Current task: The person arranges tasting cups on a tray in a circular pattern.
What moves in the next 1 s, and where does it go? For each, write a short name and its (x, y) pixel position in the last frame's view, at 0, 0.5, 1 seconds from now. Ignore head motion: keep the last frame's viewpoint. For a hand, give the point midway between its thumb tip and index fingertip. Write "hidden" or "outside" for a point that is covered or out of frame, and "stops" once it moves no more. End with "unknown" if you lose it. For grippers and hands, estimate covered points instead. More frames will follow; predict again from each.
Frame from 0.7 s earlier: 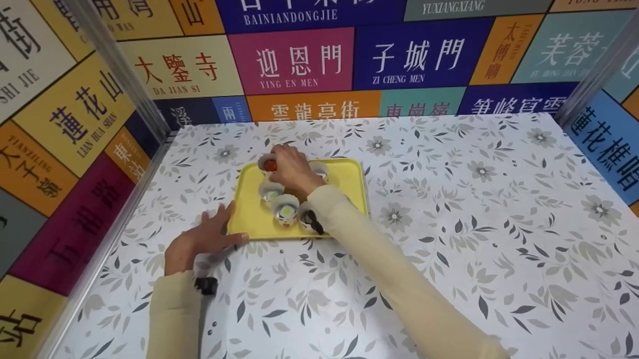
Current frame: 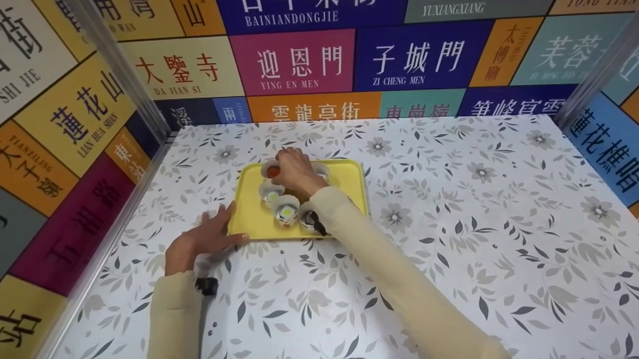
right hand: (281, 168) (290, 161) (308, 156)

